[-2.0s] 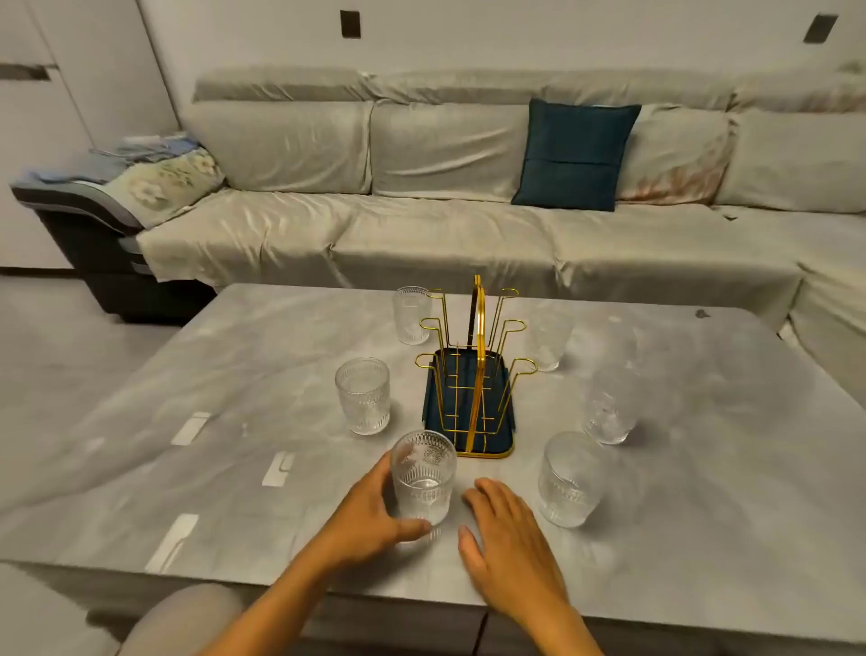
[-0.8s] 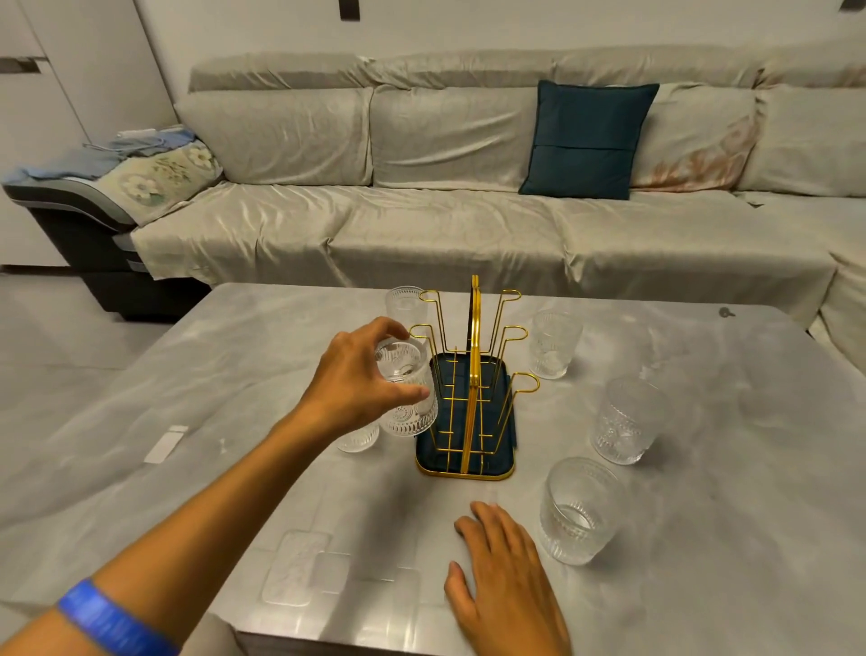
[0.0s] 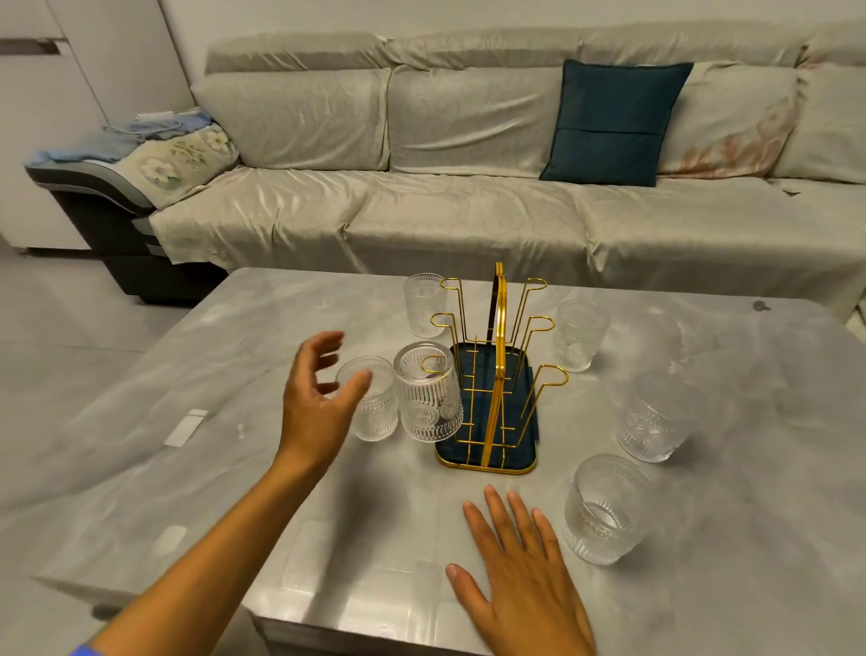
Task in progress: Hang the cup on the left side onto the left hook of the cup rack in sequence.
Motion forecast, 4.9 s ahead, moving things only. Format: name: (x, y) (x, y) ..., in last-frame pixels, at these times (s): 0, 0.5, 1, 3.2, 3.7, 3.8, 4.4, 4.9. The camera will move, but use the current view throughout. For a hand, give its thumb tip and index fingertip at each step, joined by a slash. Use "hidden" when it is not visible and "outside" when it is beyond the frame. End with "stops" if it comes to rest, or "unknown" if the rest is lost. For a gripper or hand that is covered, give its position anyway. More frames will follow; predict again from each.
ribbed clear glass cup: (371, 399) (368, 393) (348, 291) (437, 333) stops
ribbed clear glass cup: (426, 304) (426, 304) (426, 304) (421, 292) (394, 248) (407, 239) (441, 273) (453, 293)
left hand: (375, 372)/(346, 333) (390, 437)/(366, 386) (354, 313)/(313, 269) (433, 313)/(412, 302) (412, 265)/(375, 235) (421, 255)/(381, 225) (452, 283)/(431, 240) (460, 300)/(443, 269)
right hand: (452, 564)/(475, 522) (451, 551)/(474, 529) (451, 548)/(476, 535) (457, 555)/(477, 512) (452, 559)/(470, 502) (452, 563)/(469, 491) (455, 552)/(473, 525) (458, 547)/(475, 526)

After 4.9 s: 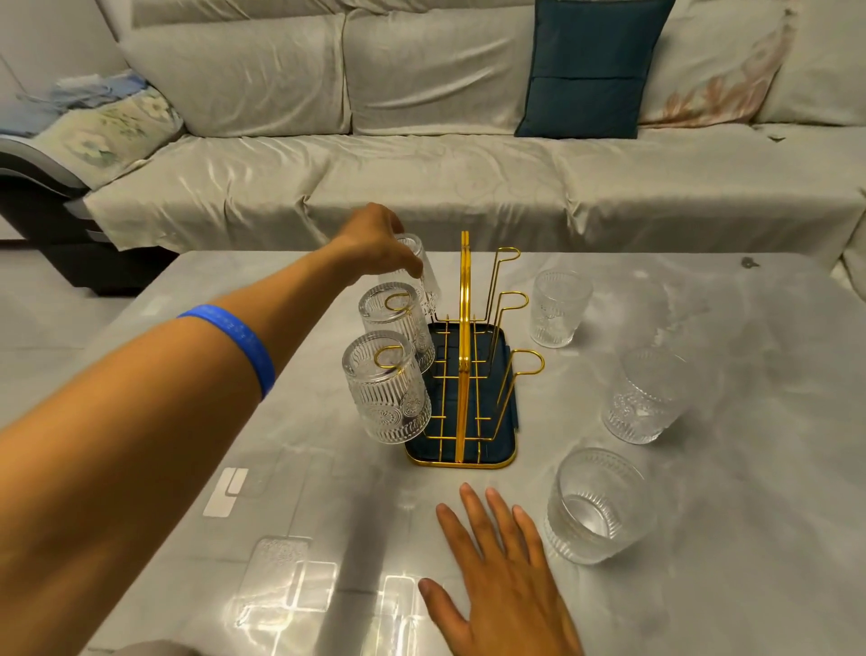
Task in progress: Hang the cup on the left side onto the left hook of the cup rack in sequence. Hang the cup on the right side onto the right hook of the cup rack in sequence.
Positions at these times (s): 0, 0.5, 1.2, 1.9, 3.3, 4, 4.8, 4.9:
ribbed clear glass cup: (599, 506) (599, 506) (599, 506) (648, 393) (531, 392) stops
ribbed clear glass cup: (645, 396) (645, 396) (645, 396) (645, 396) (645, 396) (645, 328) (515, 312) (512, 319)
left hand: (421, 279)/(402, 244) (418, 251)/(386, 225) (412, 539)/(389, 470) (429, 544)/(396, 468) (429, 543)/(397, 470) stops
right hand: (428, 564)/(450, 530) (422, 569)/(442, 533) (605, 572)/(657, 541) (615, 449)/(661, 379) (653, 396)/(704, 371) (633, 346)/(672, 309) (503, 325)/(515, 273) (500, 332)/(515, 293)

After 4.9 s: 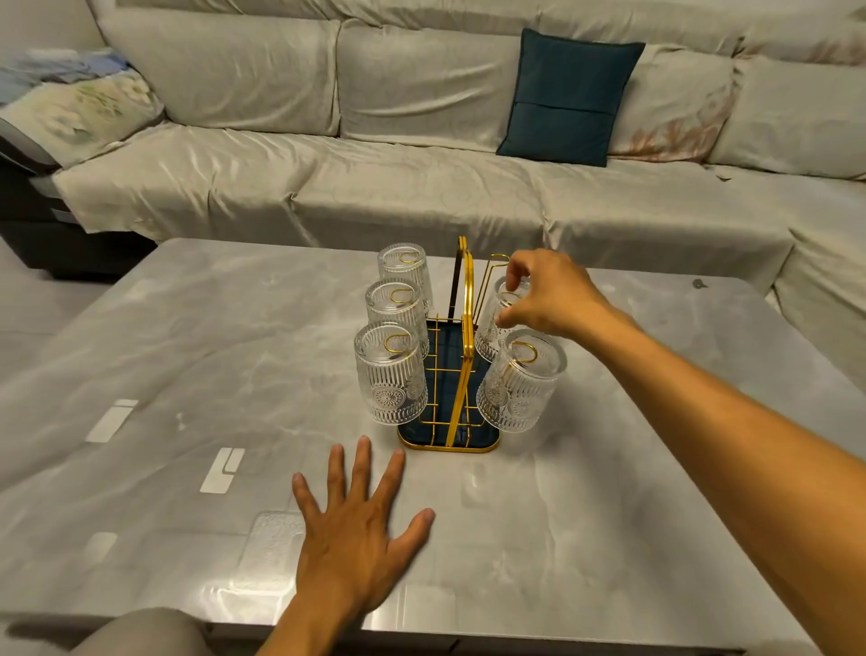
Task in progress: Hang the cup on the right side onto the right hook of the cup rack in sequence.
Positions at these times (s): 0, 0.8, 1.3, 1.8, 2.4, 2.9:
ribbed clear glass cup: (547, 314) (547, 314) (548, 305) (591, 207) (515, 234) (500, 262)
right hand: (494, 327)/(508, 293) (559, 329)/(585, 314) (520, 321)/(554, 307) (567, 204)/(622, 177) (493, 240)/(530, 208) (484, 271)/(506, 242)

